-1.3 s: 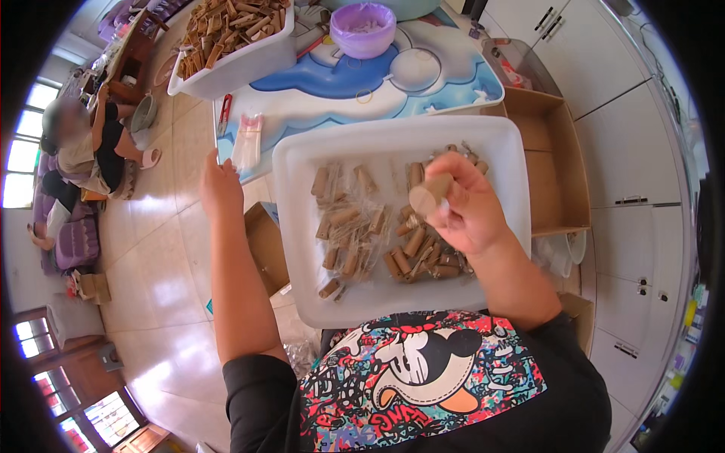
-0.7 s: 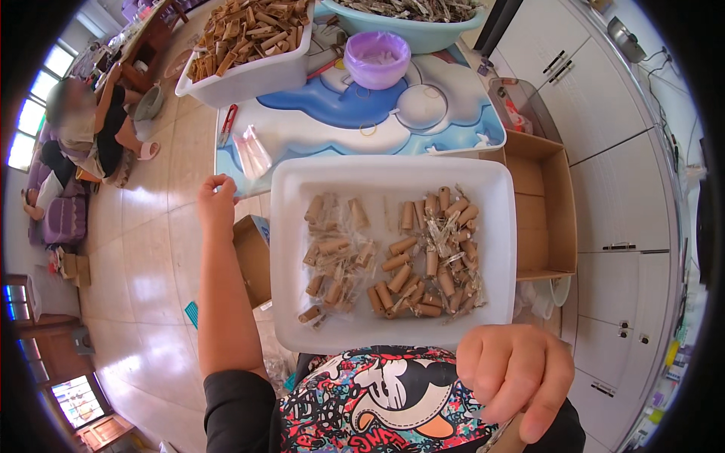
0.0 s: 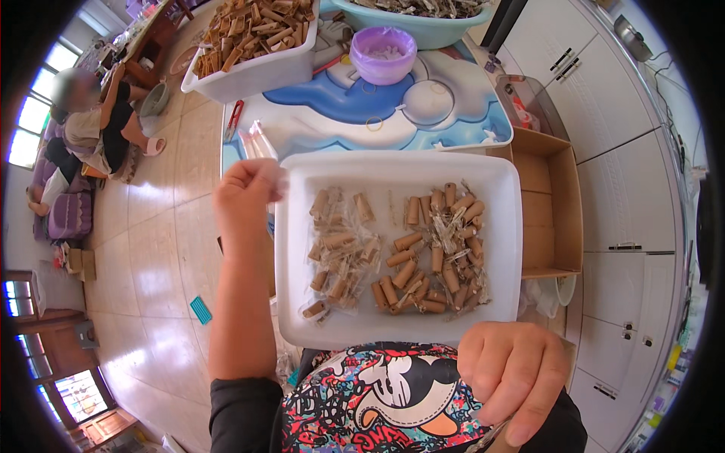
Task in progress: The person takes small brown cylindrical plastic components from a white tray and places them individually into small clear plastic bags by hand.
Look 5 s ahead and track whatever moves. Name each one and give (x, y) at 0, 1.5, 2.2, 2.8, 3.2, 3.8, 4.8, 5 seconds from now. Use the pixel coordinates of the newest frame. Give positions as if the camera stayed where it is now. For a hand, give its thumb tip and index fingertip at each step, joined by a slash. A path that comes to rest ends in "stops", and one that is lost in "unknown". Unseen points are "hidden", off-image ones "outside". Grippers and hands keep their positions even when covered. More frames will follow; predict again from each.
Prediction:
brown cylindrical component: (502, 442) (403, 233) (384, 246) (391, 256) (382, 242) (391, 256) (379, 237) (380, 240)
small clear plastic bag: (279, 187) (378, 244) (383, 244) (391, 252) (383, 241) (392, 253) (380, 235) (381, 238)
left hand: (267, 162)/(268, 162) (387, 242)/(387, 234) (381, 223)/(389, 222) (388, 233)/(397, 222) (380, 224)/(388, 213) (391, 235)/(400, 219) (364, 217)/(368, 212) (371, 222)/(374, 215)
right hand: (529, 430)/(521, 441) (415, 235)/(408, 217) (401, 236)/(396, 227) (398, 225)/(402, 215) (470, 182)/(457, 185) (400, 220)/(408, 218) (415, 206)/(404, 210) (402, 219)/(396, 217)

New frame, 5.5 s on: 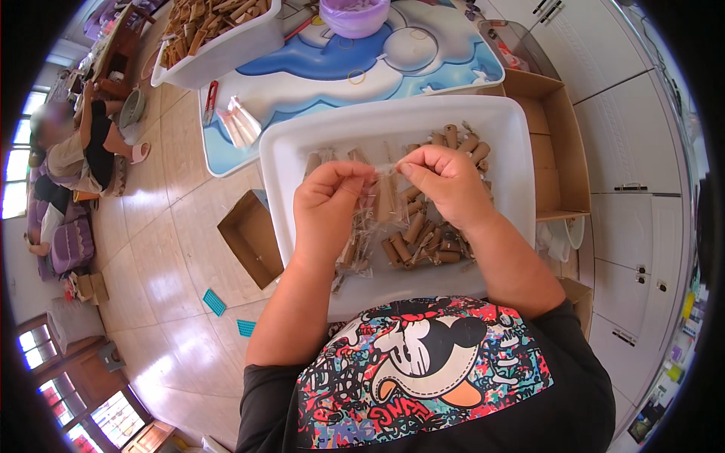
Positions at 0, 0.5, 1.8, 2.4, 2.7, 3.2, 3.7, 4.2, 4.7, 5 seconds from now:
brown cylindrical component: (411, 194) (411, 194) (412, 204) (394, 182) (377, 172) (355, 161) (391, 195) (376, 171) (380, 176) (374, 174)
small clear hardware packet: hidden hidden hidden hidden hidden (391, 182) (412, 159) (386, 197) (374, 199) (385, 188)
left hand: (357, 172)/(364, 168) (352, 181)/(363, 180) (400, 213)/(392, 204) (372, 180)/(381, 177) (343, 162)/(368, 169) (318, 156)/(350, 158) (369, 194)/(372, 180) (347, 159)/(362, 165) (352, 164)/(367, 168) (345, 161)/(362, 164)
right hand: (406, 168)/(398, 169) (420, 158)/(410, 148) (459, 125)/(444, 132) (404, 177)/(403, 165) (434, 139)/(414, 148) (408, 171)/(399, 168) (422, 153)/(421, 170) (409, 194)/(416, 194) (402, 200)/(413, 196) (407, 191)/(420, 187)

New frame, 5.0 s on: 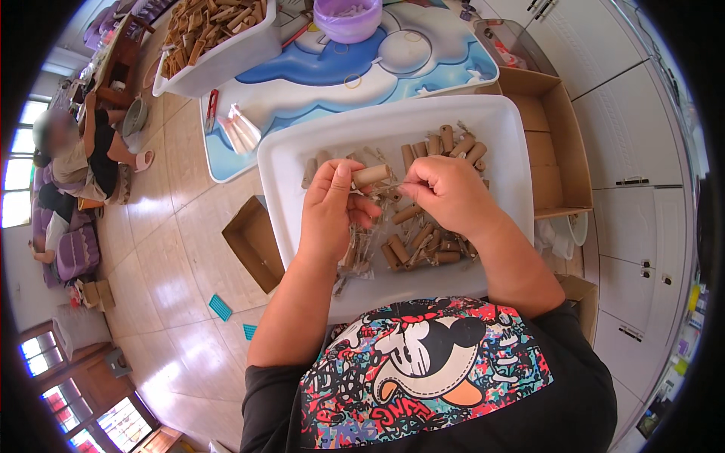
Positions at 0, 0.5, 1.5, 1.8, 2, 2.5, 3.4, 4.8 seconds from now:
brown cylindrical component: (370, 176) (386, 178) (389, 165) (383, 169) (382, 169) (385, 168) (397, 167) (365, 213)
small clear plastic bag: hidden hidden hidden hidden hidden (216, 166) (364, 204) (375, 207)
left hand: (342, 164)/(359, 167) (361, 170)/(372, 172) (236, 139)/(224, 153) (223, 143)/(217, 141) (222, 153)/(218, 159) (208, 164)/(210, 162) (358, 201)/(354, 194) (368, 175)/(379, 171)
right hand: (404, 192)/(417, 187) (398, 189)/(405, 181) (403, 168)/(397, 156) (397, 172)/(391, 159) (397, 172)/(391, 160) (401, 173)/(393, 158) (414, 174)/(411, 153) (402, 181)/(399, 171)

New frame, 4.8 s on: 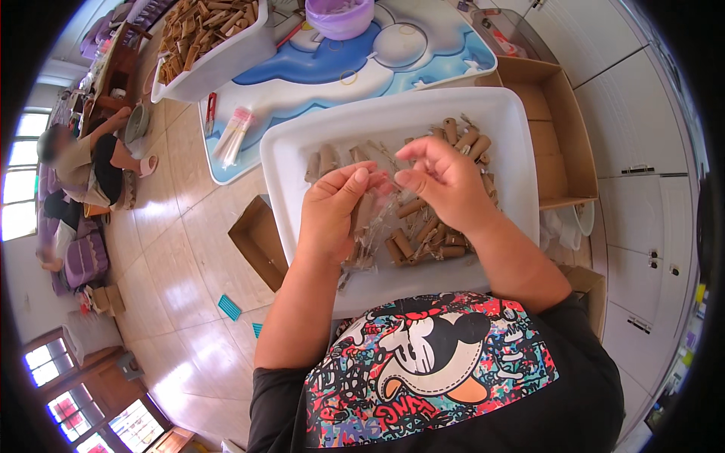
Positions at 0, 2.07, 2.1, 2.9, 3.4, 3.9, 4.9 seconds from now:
brown cylindrical component: (365, 210) (383, 207) (384, 207) (392, 206) (376, 197) (380, 199) (382, 194)
small clear plastic bag: (374, 204) (388, 202) (388, 202) (393, 203) (380, 191) stops
left hand: (366, 172)/(377, 167) (376, 183)/(383, 175) (375, 181)/(382, 173) (384, 188)/(389, 178) (356, 176)/(357, 171) (360, 177)/(361, 176) (356, 176)/(330, 145)
right hand: (400, 176)/(397, 167) (412, 152)/(417, 151) (402, 166)/(408, 162) (391, 168)/(396, 165) (411, 153)/(402, 160) (397, 170)/(394, 171) (396, 164)/(395, 166)

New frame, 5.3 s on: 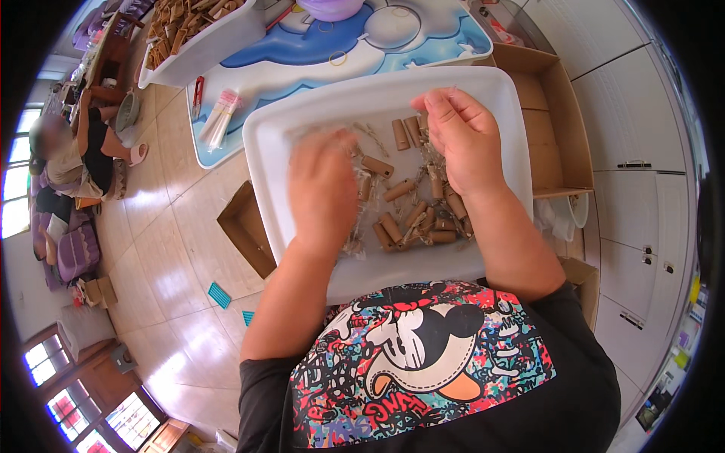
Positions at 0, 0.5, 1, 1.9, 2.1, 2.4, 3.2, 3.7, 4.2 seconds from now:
brown cylindrical component: (377, 166) (376, 144) (344, 148) (368, 156) (363, 148) (361, 155) (360, 166) (360, 173) (357, 173)
small clear hardware packet: hidden hidden hidden hidden (390, 136) (385, 122) (368, 160) (367, 141) (390, 128)
left hand: (332, 157)/(333, 127) (371, 158)/(367, 142) (349, 154)/(349, 137) (350, 158)/(352, 141) (345, 153)/(350, 139) (336, 157)/(343, 142) (348, 154)/(352, 157) (391, 177)/(377, 142) (376, 173)/(368, 155)
right hand: (431, 94)/(414, 106) (411, 118)/(404, 122) (370, 169)/(375, 151) (386, 161)/(389, 150) (385, 149)/(389, 131) (409, 113)/(396, 114) (384, 157)/(381, 150) (395, 134)/(393, 141) (407, 126)/(411, 128)

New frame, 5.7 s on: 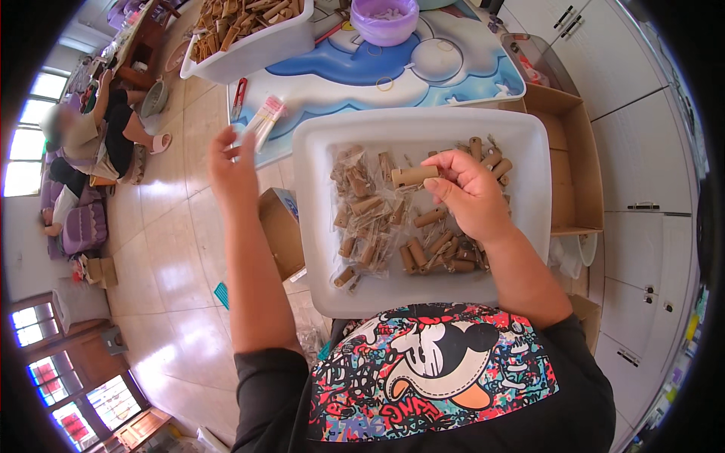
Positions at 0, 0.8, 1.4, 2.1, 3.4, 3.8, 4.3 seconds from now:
brown cylindrical component: (415, 176) (428, 158) (415, 186) (412, 186) (398, 206) (395, 210) (411, 214)
small clear hardware packet: (410, 188) (418, 172) hidden hidden hidden hidden hidden
small clear plastic bag: hidden (306, 189) (376, 195) (391, 199) (401, 204) (398, 208) (411, 211)
left hand: (250, 134)/(235, 129) (301, 169)/(303, 169) (384, 198)/(378, 188) (404, 203)/(405, 183) (394, 187)/(392, 183) (389, 187)/(389, 187) (398, 189)/(404, 182)
right hand: (427, 184)/(423, 168) (438, 176)/(438, 153) (428, 194)/(424, 176) (425, 193)/(421, 178) (417, 190)/(416, 185) (413, 200)/(413, 188) (417, 189)/(421, 176)

